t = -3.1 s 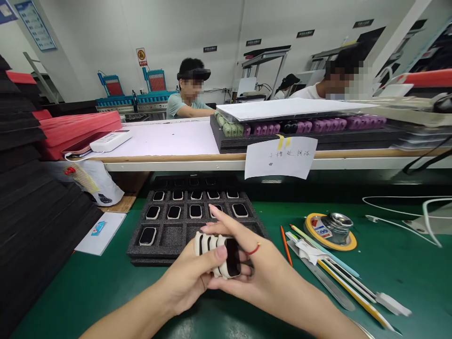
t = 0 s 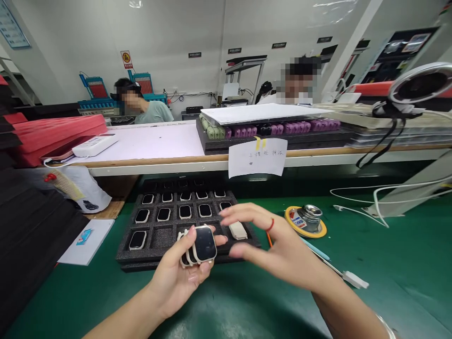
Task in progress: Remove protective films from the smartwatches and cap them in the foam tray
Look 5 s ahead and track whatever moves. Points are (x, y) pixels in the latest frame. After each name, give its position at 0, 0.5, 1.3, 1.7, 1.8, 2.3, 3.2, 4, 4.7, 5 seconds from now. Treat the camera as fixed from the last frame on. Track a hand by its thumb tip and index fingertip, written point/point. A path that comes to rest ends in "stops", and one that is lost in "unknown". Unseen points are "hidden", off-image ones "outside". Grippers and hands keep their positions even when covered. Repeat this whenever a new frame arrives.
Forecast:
cream smartwatch: (205, 243) (204, 251) (207, 262) (206, 261) (207, 259) (209, 260) hidden (211, 232) stops
cream smartwatch: (192, 249) (190, 255) (194, 264) (194, 265) (194, 265) (191, 258) (205, 252) (208, 262) (213, 266) (210, 260)
cream smartwatch: (184, 250) (183, 257) (183, 266) (183, 268) (184, 267) (182, 253) (190, 259) (188, 269) (196, 270) (190, 268)
clear protective film: hidden (203, 247) (220, 238) (202, 257) (203, 257) hidden hidden hidden hidden hidden
clear protective film: hidden hidden hidden hidden hidden hidden (203, 250) (211, 256) hidden hidden
left hand: (196, 223)/(211, 230) (193, 222)/(209, 242) (191, 227)/(212, 243) (192, 229)/(211, 245) (192, 230)/(212, 246) (193, 230)/(209, 240) (192, 219)/(213, 244) (192, 226)/(216, 255) (198, 229)/(218, 251) (194, 225)/(209, 240)
right hand: (228, 246)/(223, 224) (211, 244)/(212, 249) (237, 258)/(222, 252) (219, 285)/(201, 282) (211, 285)/(201, 275) (205, 283)/(202, 235) (207, 268)/(211, 255) (233, 272)/(216, 267) (204, 279)/(200, 239) (210, 269)/(201, 234)

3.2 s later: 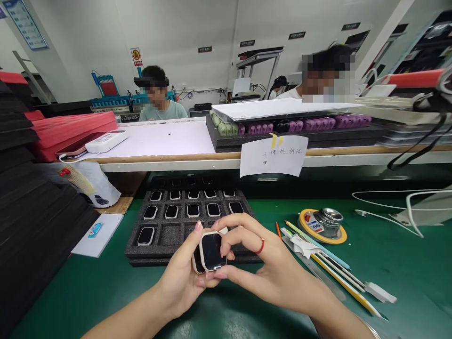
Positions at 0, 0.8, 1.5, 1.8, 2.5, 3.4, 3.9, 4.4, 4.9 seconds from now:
cream smartwatch: (213, 251) (217, 263) (222, 267) (218, 260) hidden (194, 233) stops
cream smartwatch: (199, 259) (197, 269) (206, 271) (199, 269) (199, 239) (216, 260) (217, 259) (218, 258) (168, 229)
clear protective film: (214, 251) (223, 259) hidden hidden hidden hidden hidden hidden hidden
clear protective film: hidden hidden hidden hidden hidden (228, 242) (217, 259) hidden hidden
left hand: (203, 219)/(224, 245) (203, 226)/(228, 258) (209, 230)/(229, 253) (205, 225)/(219, 241) (191, 211)/(214, 233) (203, 224)/(232, 250) (204, 227)/(225, 251) (203, 225)/(220, 244) (169, 219)/(171, 222)
right hand: (217, 270)/(222, 257) (247, 277)/(229, 272) (215, 282)/(212, 240) (221, 271)/(213, 235) (216, 232)/(212, 216) (249, 257)/(236, 258) (214, 285)/(208, 245) (208, 290)/(206, 237) (231, 229)/(224, 201)

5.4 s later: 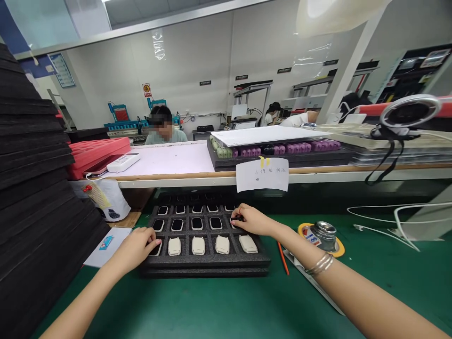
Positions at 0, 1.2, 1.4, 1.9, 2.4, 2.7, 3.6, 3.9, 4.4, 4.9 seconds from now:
cream smartwatch: (237, 222) (216, 219) (219, 218) (222, 235) (229, 245) (232, 248) (235, 252) (227, 254) (239, 264) (240, 253)
cream smartwatch: (215, 223) hidden hidden (215, 239) (222, 249) (226, 255) (228, 259) (221, 259) (233, 274) (234, 260)
cream smartwatch: (155, 248) (201, 219) (189, 212) (206, 237) (212, 242) (215, 246) (217, 251) (210, 249) (222, 267) (222, 250)
cream smartwatch: (197, 223) (197, 221) (197, 221) (202, 241) (204, 246) (208, 250) (209, 254) (202, 252) (213, 276) (213, 253)
left hand: (160, 239)/(153, 244) (210, 223)/(202, 223) (199, 211)/(198, 217) (209, 220)/(220, 232) (210, 228)/(228, 235) (207, 227)/(224, 237) (244, 286)/(231, 242) (244, 283)/(232, 239) (246, 288)/(250, 258) (245, 281)/(240, 252)
right hand: (231, 220)/(231, 219) (211, 221)/(212, 218) (213, 222)/(214, 216) (217, 235)/(219, 228) (210, 265)/(208, 212) (208, 273)/(212, 209) (214, 284)/(215, 210) (212, 276)/(216, 217) (216, 293)/(212, 213) (215, 279)/(229, 203)

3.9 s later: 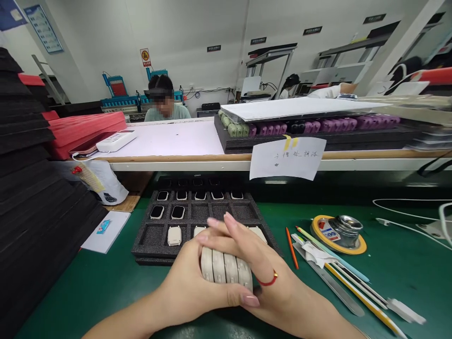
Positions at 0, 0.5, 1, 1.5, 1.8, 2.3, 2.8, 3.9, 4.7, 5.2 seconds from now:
cream smartwatch: (244, 274) (259, 288) (262, 276) (259, 276) (255, 278) (250, 274) (254, 282) (236, 261) (232, 270) (235, 259)
cream smartwatch: (231, 269) (245, 289) (248, 272) (245, 271) (239, 269) (235, 272) (238, 282) (218, 262) (216, 268) (215, 260)
cream smartwatch: (219, 266) (234, 292) (235, 270) (233, 265) (227, 267) (223, 273) (228, 285) (211, 264) (209, 269) (208, 261)
cream smartwatch: (207, 265) (220, 299) (221, 269) (218, 264) (213, 267) (210, 273) (215, 288) (203, 261) (201, 262) (201, 251)
clear protective film: hidden hidden hidden hidden hidden hidden hidden (259, 252) (240, 277) hidden
left hand: (263, 307)/(246, 243) (266, 314)/(273, 275) (266, 309)/(256, 260) (247, 275)/(247, 242) (251, 282)/(246, 240) (264, 306)/(251, 252) (252, 293)/(259, 265) (220, 245)/(244, 250) (213, 252)/(236, 251) (220, 235)/(229, 237)
right hand: (218, 290)/(229, 221) (224, 320)/(218, 206) (224, 301)/(248, 200) (222, 285)/(241, 203) (220, 283)/(238, 209) outside/(251, 220) (248, 287)/(217, 211) (271, 242)/(276, 253) (261, 310)/(237, 299) (232, 289)/(231, 237)

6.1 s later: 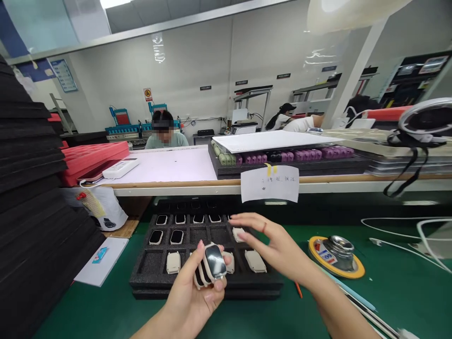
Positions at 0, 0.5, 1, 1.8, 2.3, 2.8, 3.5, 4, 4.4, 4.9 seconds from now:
cream smartwatch: (215, 262) (216, 280) (210, 287) (213, 289) (213, 289) (216, 282) (216, 235) stops
cream smartwatch: (204, 269) (202, 283) (197, 289) (200, 292) (202, 294) (200, 287) (214, 280) (216, 284) stops
cream smartwatch: (198, 275) (196, 288) (190, 293) (193, 293) (196, 297) (193, 289) (199, 286) (199, 290) stops
clear protective film: hidden hidden hidden hidden hidden hidden hidden (235, 249) (231, 246) (240, 228)
left hand: (206, 242)/(221, 251) (206, 244)/(224, 277) (197, 246)/(219, 273) (202, 251)/(220, 280) (202, 254)/(220, 284) (205, 251)/(218, 267) (205, 248)/(225, 272) (203, 248)/(228, 270) stops
right hand: (236, 236)/(228, 229) (223, 269)/(225, 278) (209, 312)/(202, 257) (239, 298)/(220, 295) (209, 311)/(202, 269) (217, 299)/(208, 257) (218, 266)/(216, 247) (244, 245)/(245, 253) (263, 253)/(243, 236) (252, 256)/(243, 248)

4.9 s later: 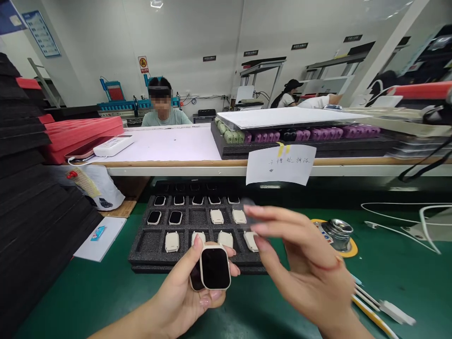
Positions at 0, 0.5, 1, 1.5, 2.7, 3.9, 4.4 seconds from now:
cream smartwatch: (215, 268) (216, 266) (217, 268) (199, 212) (198, 220) (198, 220) hidden
cream smartwatch: (196, 276) (199, 277) (198, 277) (222, 314) (215, 268) (179, 236) (148, 244)
clear protective film: (248, 212) (216, 267) hidden hidden hidden hidden hidden
left hand: (204, 233)/(231, 255) (203, 235)/(225, 254) (205, 236)/(221, 256) (230, 256)/(240, 318) (202, 233)/(231, 257) (174, 223)/(182, 225) (149, 218)/(149, 215)
right hand: (259, 241)/(252, 234) (235, 290)/(215, 286) (214, 292)/(210, 248) (198, 217)/(197, 208) (249, 254)/(246, 251) (223, 264)/(217, 217) (173, 221)/(173, 215)

